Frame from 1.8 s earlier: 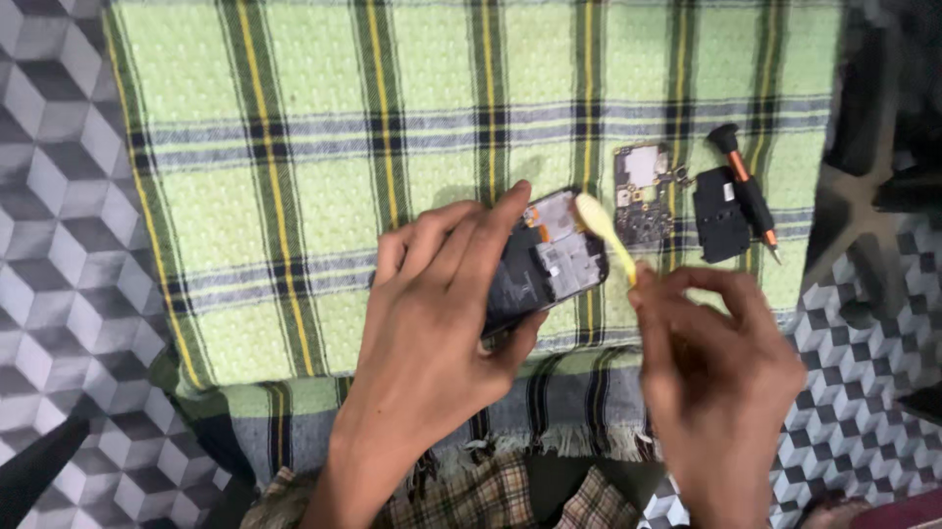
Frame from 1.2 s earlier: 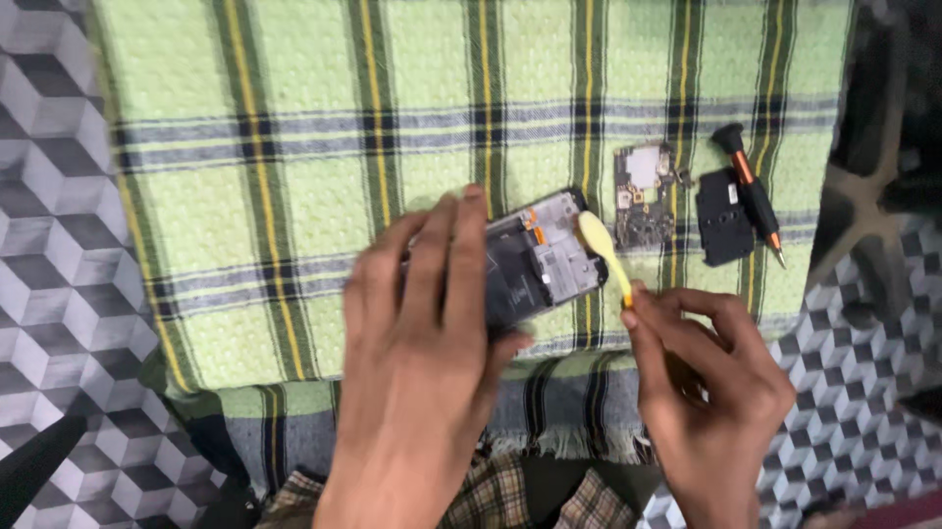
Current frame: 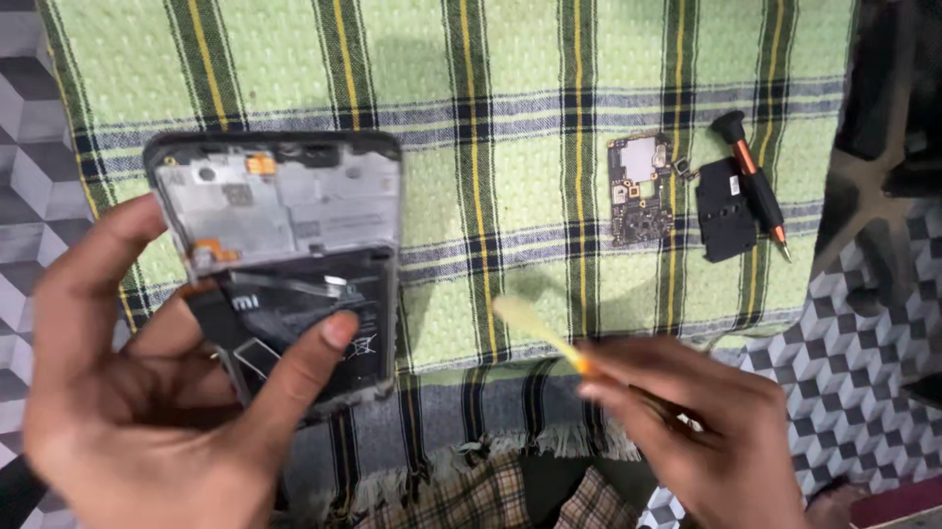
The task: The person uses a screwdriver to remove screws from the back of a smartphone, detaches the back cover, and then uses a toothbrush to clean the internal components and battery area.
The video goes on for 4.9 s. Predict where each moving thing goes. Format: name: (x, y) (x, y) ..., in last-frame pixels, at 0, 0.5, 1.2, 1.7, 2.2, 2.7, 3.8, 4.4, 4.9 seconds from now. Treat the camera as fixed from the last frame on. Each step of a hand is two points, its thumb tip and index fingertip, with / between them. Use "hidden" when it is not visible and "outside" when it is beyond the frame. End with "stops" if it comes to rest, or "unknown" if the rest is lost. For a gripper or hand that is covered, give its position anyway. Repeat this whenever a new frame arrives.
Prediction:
opened smartphone with exposed battery: (287, 287) (326, 293) (457, 251) (467, 257) (465, 257) (466, 255) (450, 264) (457, 264) (461, 267)
yellow and orange toothbrush: (592, 370) (781, 63) (642, 297) (594, 262) (593, 250) (589, 239) (581, 348) (580, 323) (642, 327)
left hand: (308, 317)/(163, 202) (352, 311)/(202, 187) (486, 314)/(460, 160) (493, 320)/(451, 173) (491, 313)/(458, 179) (488, 307)/(462, 178) (487, 309)/(455, 179) (491, 317)/(462, 191) (490, 316)/(459, 190)
right hand: (601, 384)/(603, 353) (556, 124)/(512, 165) (650, 311)/(635, 289) (615, 288)/(615, 267) (604, 290)/(598, 270) (598, 279)/(591, 266) (593, 362)/(588, 329) (599, 347)/(597, 316) (649, 349)/(646, 330)

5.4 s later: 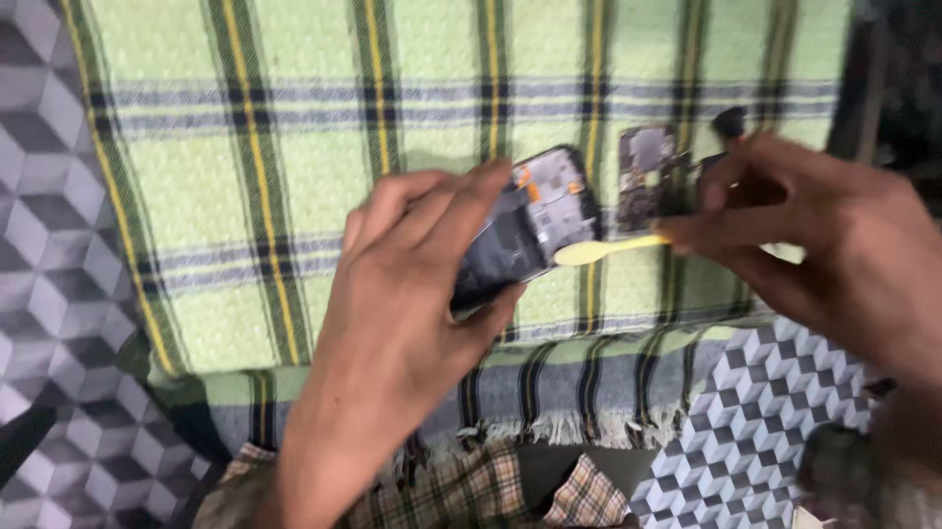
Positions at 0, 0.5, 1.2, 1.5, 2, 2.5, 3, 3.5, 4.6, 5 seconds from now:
opened smartphone with exposed battery: (493, 242) (502, 197) (506, 175) (531, 171) (543, 175) stops
yellow and orange toothbrush: (665, 240) (603, 326) (525, 363) (530, 368) (559, 373) (526, 374) (625, 330) (629, 253) (628, 266) (633, 274)
left hand: (519, 302)/(508, 167) (403, 246)/(585, 167) (451, 201)/(405, 93) (499, 233)/(480, 124) (495, 238)/(495, 133) (480, 234)/(493, 135) (495, 240)/(489, 139) stops
right hand: (708, 260)/(681, 251) (631, 341)/(613, 326) (532, 383)/(531, 347) (533, 385)/(547, 348) (565, 399)/(566, 368) (535, 383)/(530, 355) (663, 347)/(641, 335) (604, 258)/(616, 256) (627, 268)/(634, 262) (634, 283)/(627, 267)

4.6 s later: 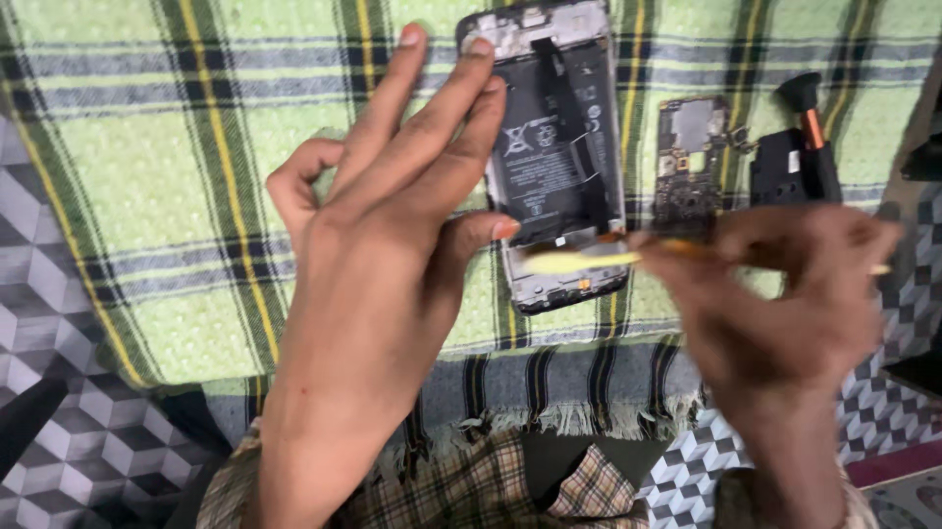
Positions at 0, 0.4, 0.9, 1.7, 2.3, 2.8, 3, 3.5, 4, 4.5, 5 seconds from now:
yellow and orange toothbrush: (655, 254) (660, 263) (655, 252) (545, 358) (554, 367) (548, 350) (585, 362) (603, 350) (666, 338) (707, 277) (683, 267)
left hand: (501, 222)/(498, 99) (503, 226)/(500, 102) (503, 223)/(506, 101) (499, 228)/(497, 110) (496, 221)/(497, 113) (495, 229)/(492, 117) (499, 229)/(501, 117) stops
right hand: (654, 256)/(662, 249) (660, 272)/(653, 254) (667, 276)/(644, 256) (549, 381)/(547, 322) (555, 381)/(546, 323) (555, 380)/(546, 324) (606, 368)/(583, 328) (615, 356)/(611, 300) (680, 332)/(672, 303) (715, 275)/(693, 266) (697, 259)/(658, 261)

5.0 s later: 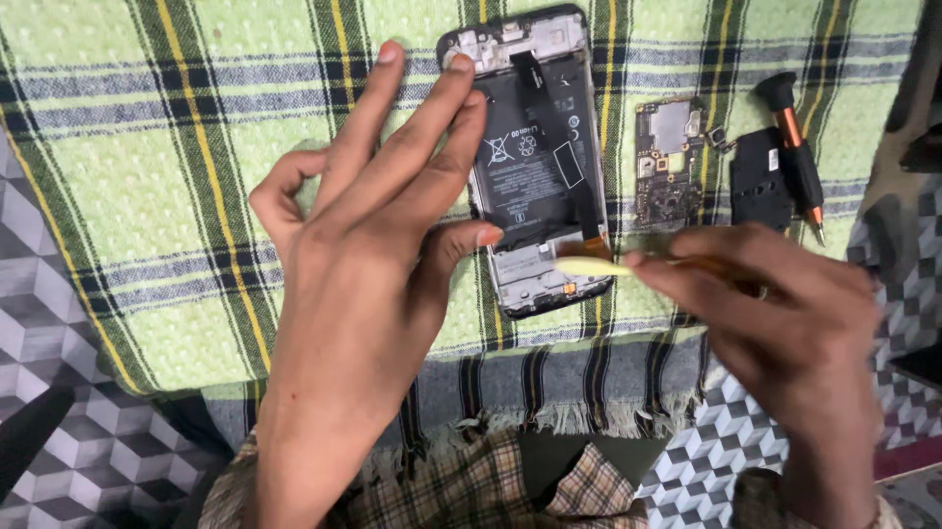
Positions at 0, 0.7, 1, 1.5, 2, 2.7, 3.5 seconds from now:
yellow and orange toothbrush: (662, 269) (679, 273) (642, 350) (640, 347) (611, 340) (654, 353) (642, 308)
right hand: (676, 261)/(638, 264) (715, 277)/(669, 261) (645, 367)/(639, 318) (650, 363)/(649, 326) (629, 352)/(616, 328) (659, 363)/(649, 336) (659, 306)/(605, 293)

